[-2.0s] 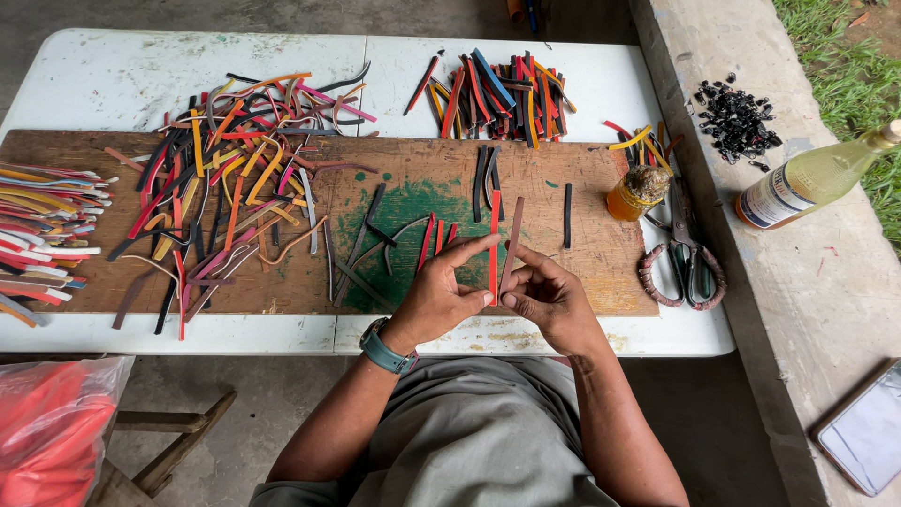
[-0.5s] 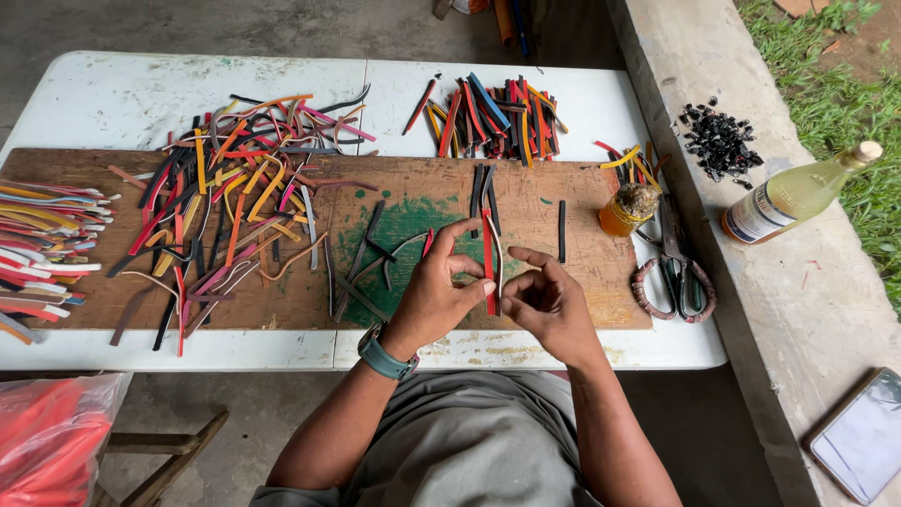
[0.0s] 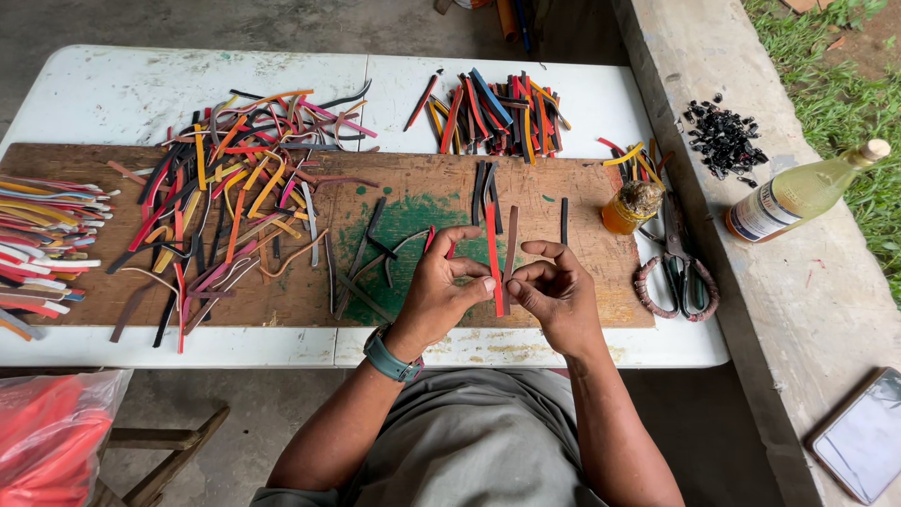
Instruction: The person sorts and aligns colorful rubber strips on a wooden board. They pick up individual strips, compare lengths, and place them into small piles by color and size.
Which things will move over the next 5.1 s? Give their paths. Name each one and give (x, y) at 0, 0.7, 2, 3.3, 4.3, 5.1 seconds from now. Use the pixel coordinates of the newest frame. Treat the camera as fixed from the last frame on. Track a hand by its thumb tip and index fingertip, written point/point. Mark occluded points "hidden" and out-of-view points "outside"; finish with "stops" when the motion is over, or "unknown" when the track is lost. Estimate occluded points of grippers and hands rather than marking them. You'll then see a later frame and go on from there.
orange-red rubber strip: (494, 259) (495, 263) (495, 295) (491, 299) (492, 310) (492, 315)
brown rubber strip: (510, 259) (503, 263) (502, 295) (497, 300) (497, 310) (498, 315)
left hand: (494, 283)/(480, 232) (493, 280)/(483, 242) (495, 286)/(486, 258) (491, 278)/(487, 251) (494, 271)/(495, 262) (500, 271)/(499, 266)
right hand: (512, 285)/(526, 248) (510, 287)/(523, 252) (506, 285)/(507, 251) (499, 285)/(506, 252) (513, 274)/(511, 269) (513, 270)/(507, 270)

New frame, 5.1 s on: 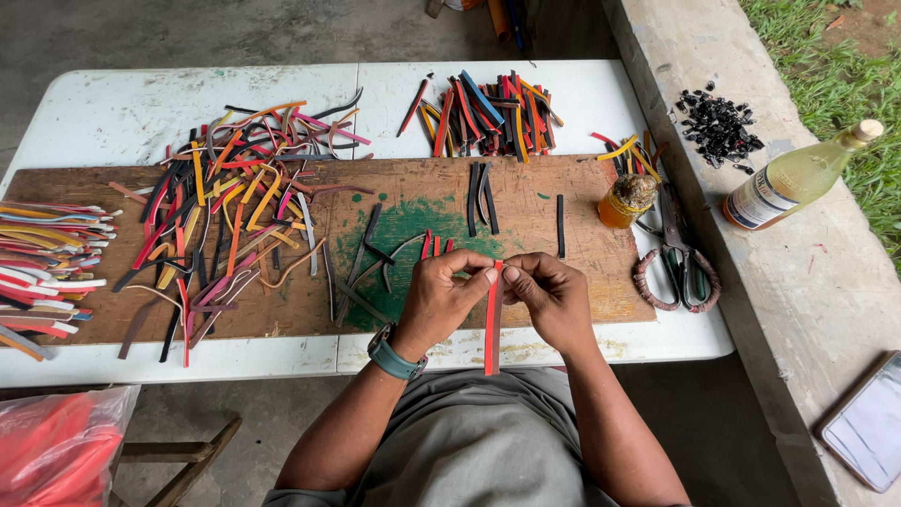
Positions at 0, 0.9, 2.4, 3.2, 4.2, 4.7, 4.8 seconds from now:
orange-red rubber strip: (491, 317) (507, 319) (409, 132) stops
brown rubber strip: (497, 317) (514, 319) (413, 132) stops
black rubber strip: (560, 225) (560, 225) (553, 219) (415, 309) (467, 290) stops
red rubber strip: (449, 251) (449, 251) (449, 251) (446, 287) (480, 287) stops
left hand: (496, 272)/(494, 267) (505, 287)/(500, 286) (397, 259)/(395, 248) (415, 307)/(408, 289) (465, 305)/(474, 251) (468, 312)/(473, 246) (467, 314)/(472, 246)
right hand: (509, 271)/(504, 271) (512, 283)/(512, 283) (564, 243)/(572, 245) (469, 263)/(451, 253) (485, 309)/(483, 264) (483, 319)/(482, 263) (485, 326)/(483, 264)

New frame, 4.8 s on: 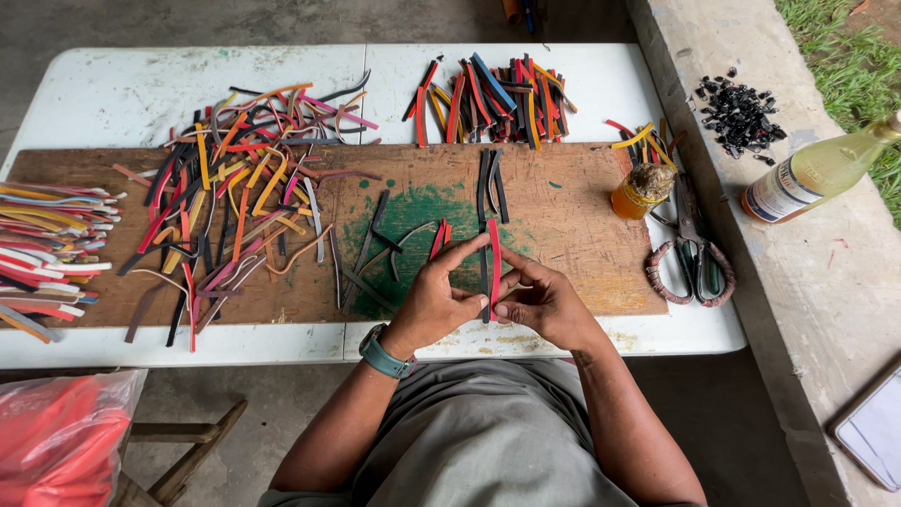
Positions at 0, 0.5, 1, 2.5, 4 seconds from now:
red rubber strip: (496, 269) (495, 268) (493, 256) (500, 263) (495, 295)
left hand: (482, 299)/(488, 231) (483, 301)/(483, 229) (489, 294)/(477, 216) (491, 283)/(492, 236) (489, 285)/(495, 263)
right hand: (499, 311)/(498, 249) (500, 315)/(501, 247) (507, 303)/(519, 239) (509, 290)/(507, 282) (503, 288)/(501, 287)

